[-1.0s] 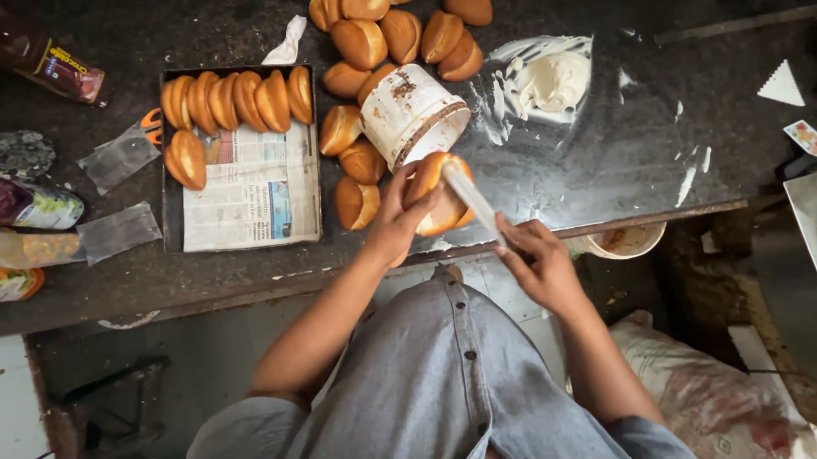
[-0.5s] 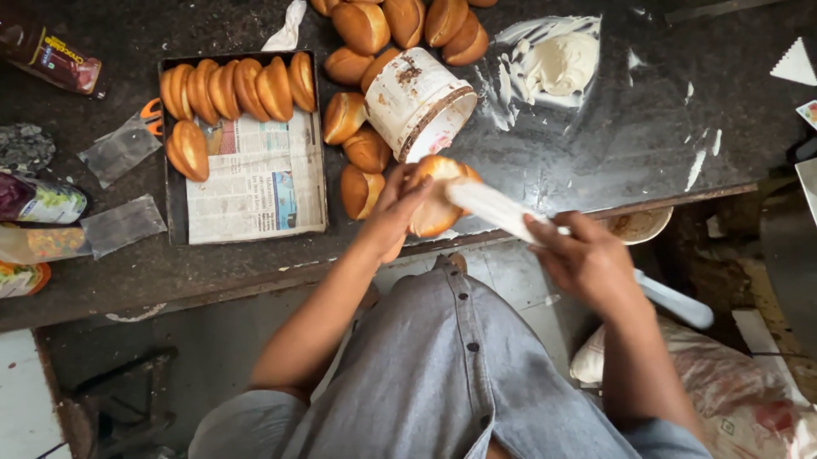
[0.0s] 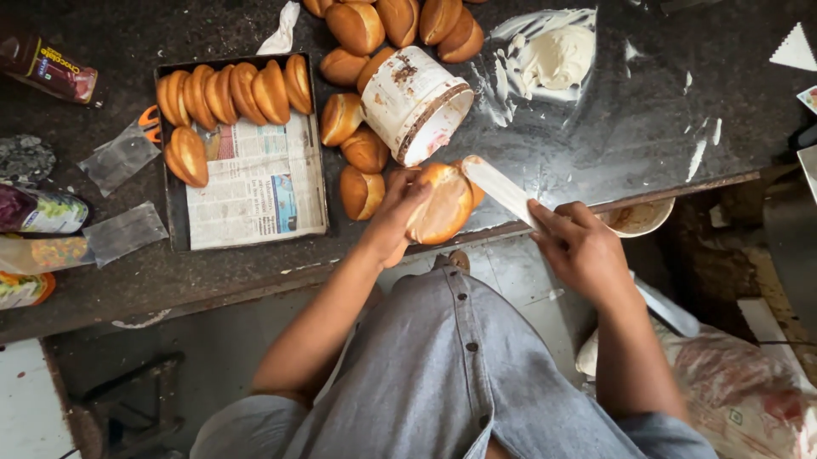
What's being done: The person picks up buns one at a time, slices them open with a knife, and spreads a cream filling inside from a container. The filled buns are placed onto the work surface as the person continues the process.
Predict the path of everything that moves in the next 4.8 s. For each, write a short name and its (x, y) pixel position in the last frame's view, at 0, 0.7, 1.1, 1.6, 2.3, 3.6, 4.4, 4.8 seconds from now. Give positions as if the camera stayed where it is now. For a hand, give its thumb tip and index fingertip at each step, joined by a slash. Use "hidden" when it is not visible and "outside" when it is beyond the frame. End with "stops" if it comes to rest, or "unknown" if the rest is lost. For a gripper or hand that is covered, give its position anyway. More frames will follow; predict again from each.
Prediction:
long palette knife: (549, 227) (500, 247) (495, 254) (568, 221) (568, 218) (472, 172) (541, 163) (540, 207)
golden split bun: (440, 203) (450, 174) (455, 172) (447, 195) (456, 198) (463, 192) stops
golden split bun: (186, 156) (186, 156) (186, 156) (186, 156) (186, 156) (187, 144) (503, 179) (385, 140)
left hand: (422, 186)/(427, 174) (430, 166)/(434, 145) (426, 157)/(435, 144) (426, 186)/(437, 161) (426, 189)/(436, 163) (228, 155)/(207, 144) (471, 200)/(468, 150) (346, 167)/(363, 143)
right hand: (536, 235)/(534, 203) (517, 272)/(506, 242) (516, 275)/(502, 250) (554, 228)/(553, 198) (563, 238)/(571, 203) (485, 206)/(484, 154) (518, 196)/(531, 143) (534, 210)/(538, 186)

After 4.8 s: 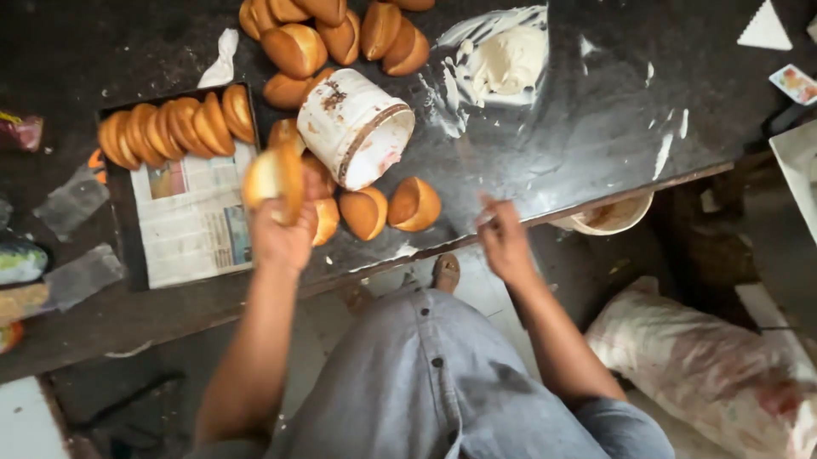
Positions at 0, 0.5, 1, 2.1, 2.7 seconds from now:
long palette knife: (486, 219) (422, 145) (402, 152) (408, 183) (447, 208)
golden split bun: (276, 182) (334, 89) (332, 86) (302, 176) (315, 223)
white plastic tub: (355, 128) (377, 131) (379, 118) (314, 140) (314, 140)
left hand: (282, 197)/(299, 170) (326, 101)/(315, 82) (333, 97)/(334, 77) (350, 158)/(333, 125) (358, 186)/(349, 146)
right hand: (481, 223)/(483, 198) (434, 169)/(427, 128) (415, 165)/(396, 149) (430, 216)/(415, 184) (453, 230)/(439, 201)

